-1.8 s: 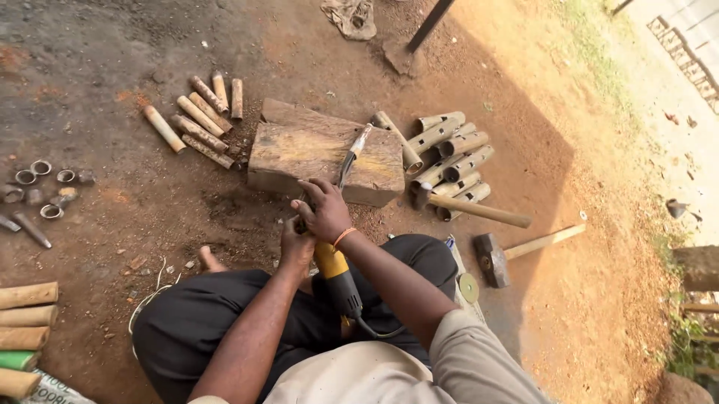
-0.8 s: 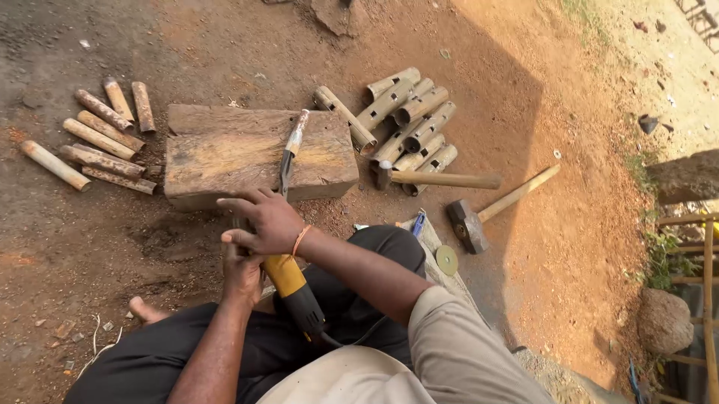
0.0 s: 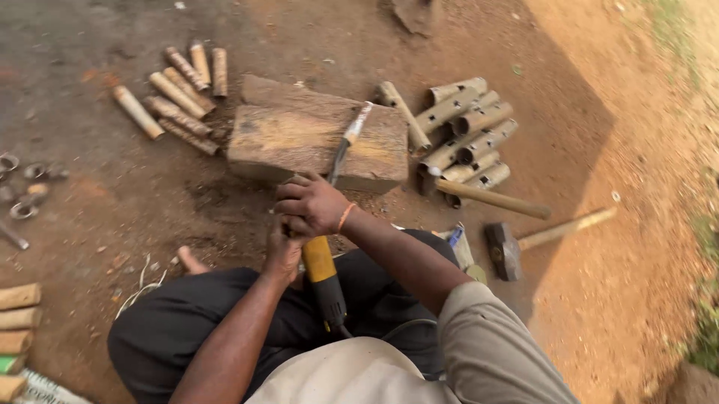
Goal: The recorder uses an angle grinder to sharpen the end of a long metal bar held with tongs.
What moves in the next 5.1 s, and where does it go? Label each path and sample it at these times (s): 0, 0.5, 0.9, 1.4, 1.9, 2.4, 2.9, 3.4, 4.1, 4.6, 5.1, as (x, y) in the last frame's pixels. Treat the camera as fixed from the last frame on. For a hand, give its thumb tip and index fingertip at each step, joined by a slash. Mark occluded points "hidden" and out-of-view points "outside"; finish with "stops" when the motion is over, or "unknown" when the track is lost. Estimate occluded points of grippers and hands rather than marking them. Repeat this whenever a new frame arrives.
yellow and black angle grinder: (318, 260) (325, 275) (331, 264) (364, 232) (532, 348) hidden hidden (307, 222) (148, 127) (120, 95) (48, 14)
left hand: (310, 231)/(297, 213) (324, 235)/(308, 221) (324, 248)/(313, 203) (414, 286)/(350, 208) outside/(443, 198) unknown
right hand: (287, 224)/(275, 210) (288, 227)/(285, 214) (356, 277)/(331, 221) (354, 305)/(358, 239) outside/(511, 314) outside (510, 336)/(488, 306) (485, 372)/(492, 314) (281, 348)/(272, 345) (286, 353)/(274, 348) outside

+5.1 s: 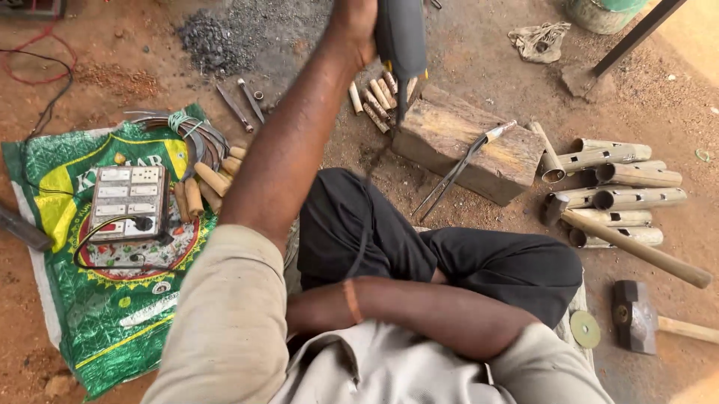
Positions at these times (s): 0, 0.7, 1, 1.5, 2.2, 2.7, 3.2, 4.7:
yellow and black angle grinder: (402, 31) (416, 114) (425, 124) (510, 175) (444, 175) (491, 179) (576, 169) (528, 182)
long metal tongs: (452, 177) (452, 177) (452, 177) (452, 177) (452, 177) (452, 177) (410, 194) (410, 184)
short metal pipe with shiny end: (500, 130) (500, 130) (500, 130) (500, 130) (500, 130) (500, 130) (455, 148) (463, 165)
left hand: outside (423, 128)/(429, 128) (430, 137)/(437, 136) (497, 213)/(495, 184) (413, 222)/(425, 198) (430, 197)/(438, 171) (400, 218)/(392, 209) (392, 194)/(381, 200)
right hand: (294, 340)/(270, 333) (420, 180)/(427, 155) (426, 189)/(441, 162) (494, 176)/(497, 162) (441, 186)/(439, 181) (482, 179)/(487, 168) (558, 176)/(565, 158) (515, 201)/(537, 184)

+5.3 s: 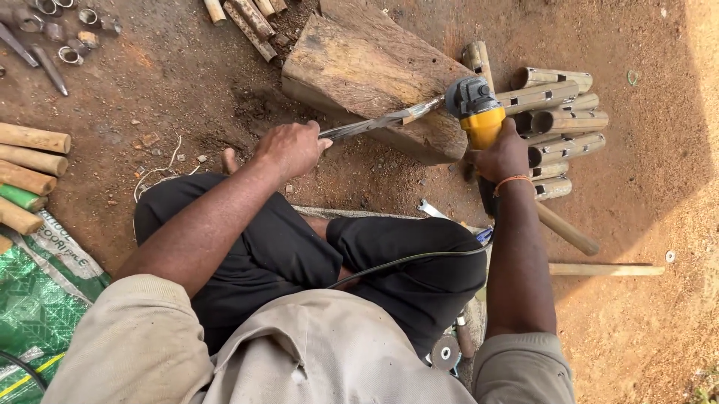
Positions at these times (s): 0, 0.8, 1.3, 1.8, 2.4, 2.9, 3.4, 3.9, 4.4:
yellow and black angle grinder: (484, 130) (477, 127) (484, 120) (485, 121) (484, 126) (483, 129) (491, 118) (481, 126) (496, 116)
short metal pipe with shiny end: (420, 110) (420, 109) (424, 108) (425, 104) (426, 107) (426, 107) (428, 96) (423, 99) (431, 91)
left hand: (329, 142)/(308, 144) (332, 148)/(313, 142) (333, 147)/(315, 141) (310, 151)/(313, 141) (312, 158)/(314, 150) (315, 158)/(316, 152) (326, 161)/(322, 156) (330, 167)/(325, 164) (323, 161)/(319, 153)
right hand: (464, 159)/(497, 132) (464, 155)/(498, 125) (464, 153)/(497, 125) (466, 152)/(499, 124) (467, 151)/(501, 125) (465, 155)/(499, 126) (468, 150)/(503, 122) (464, 151)/(496, 122) (473, 147)/(504, 121)

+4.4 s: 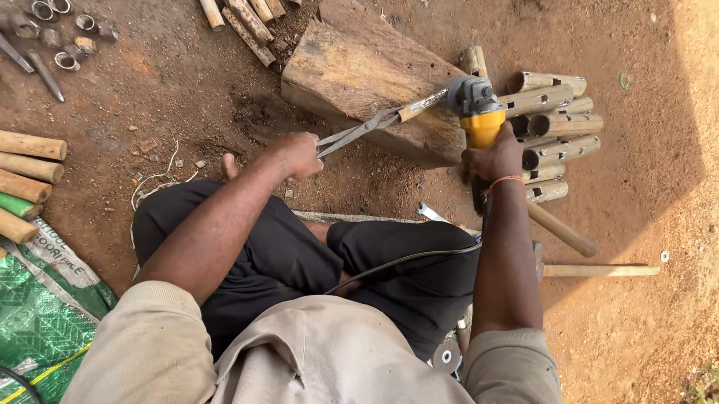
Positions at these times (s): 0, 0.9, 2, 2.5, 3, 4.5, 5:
yellow and black angle grinder: (483, 130) (469, 145) (475, 149) (468, 144) (474, 146) (467, 143) (493, 145)
long metal tongs: (348, 136) (351, 138) (357, 137) (358, 135) (362, 138) (362, 138) (364, 145)
short metal pipe with shiny end: (421, 105) (414, 118) (420, 119) (415, 118) (418, 117) (415, 116) (430, 123)
left hand: (316, 171)/(312, 163) (308, 155)/(307, 146) (312, 147)/(314, 140) (315, 149)/(316, 141) (316, 151)/(318, 141) (319, 156)/(320, 153) (325, 162)/(323, 154)
right hand: (461, 159)/(490, 135) (455, 169)/(480, 144) (463, 170)/(484, 151) (455, 172)/(479, 147) (459, 171)/(484, 151) (455, 170)/(481, 147) (474, 168)/(498, 151)

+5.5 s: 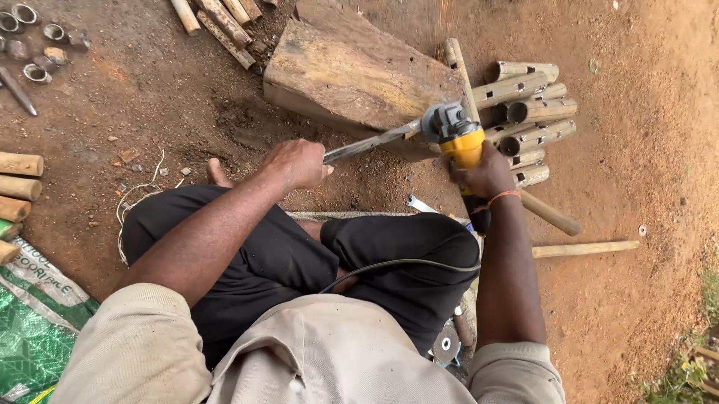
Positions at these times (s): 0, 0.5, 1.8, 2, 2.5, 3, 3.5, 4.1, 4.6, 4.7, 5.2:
yellow and black angle grinder: (464, 150) (478, 140) (486, 142) (476, 142) (483, 138) (463, 145) (477, 137) (466, 139) (475, 130) (463, 138) (470, 130)
long metal tongs: (356, 148) (355, 146) (370, 154) (371, 151) (367, 152) (365, 151) (359, 150) (353, 149) stops
short metal pipe with shiny end: (412, 129) (421, 121) (427, 122) (422, 122) (424, 120) (413, 126) (420, 119) (412, 119) (416, 115) (409, 120) (412, 114)
left hand: (328, 173)/(313, 171) (324, 171)/(312, 169) (326, 171)/(328, 148) (328, 172)/(327, 151) (327, 180)/(324, 164) (324, 176)/(325, 167) (333, 178)/(326, 175) (331, 186)/(320, 178) (323, 189)/(314, 189) stops
right hand: (457, 174)/(478, 147) (458, 172)/(483, 141) (465, 171)/(491, 147) (464, 170)/(490, 145) (461, 169)/(489, 143) (450, 164)/(479, 142) (460, 165)/(482, 142) (456, 164)/(478, 138) (456, 161)/(479, 134) stops

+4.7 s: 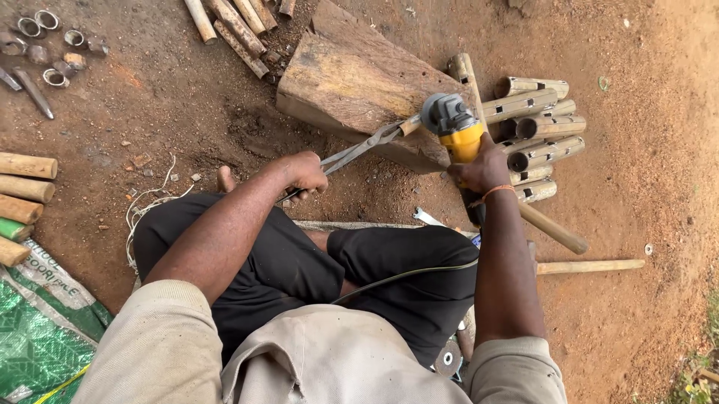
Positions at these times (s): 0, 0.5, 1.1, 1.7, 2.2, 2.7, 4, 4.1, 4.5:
yellow and black angle grinder: (463, 144) (470, 136) (480, 143) (462, 135) (457, 136) (441, 144) (446, 146) (455, 138) (499, 187)
long metal tongs: (352, 154) (349, 153) (350, 156) (344, 147) (345, 151) (351, 146) (352, 147) (350, 149) (358, 136)
short metal pipe with shiny end: (410, 125) (413, 118) (421, 114) (406, 117) (406, 116) (439, 97) (435, 93) (411, 108) (434, 110)
left hand: (320, 188)/(314, 188) (323, 192)/(318, 190) (326, 192)/(316, 192) (316, 185)/(309, 180) (325, 185)/(316, 183) (327, 182)/(313, 176) (341, 175)/(331, 184) (341, 177)/(330, 184) (336, 163)/(322, 162)
right hand: (452, 169)/(476, 141) (454, 164)/(479, 137) (460, 166)/(484, 144) (451, 161)/(476, 138) (441, 166)/(467, 139) (433, 169)/(463, 133) (437, 168)/(461, 137) (442, 165)/(464, 139) (492, 195)/(482, 176)

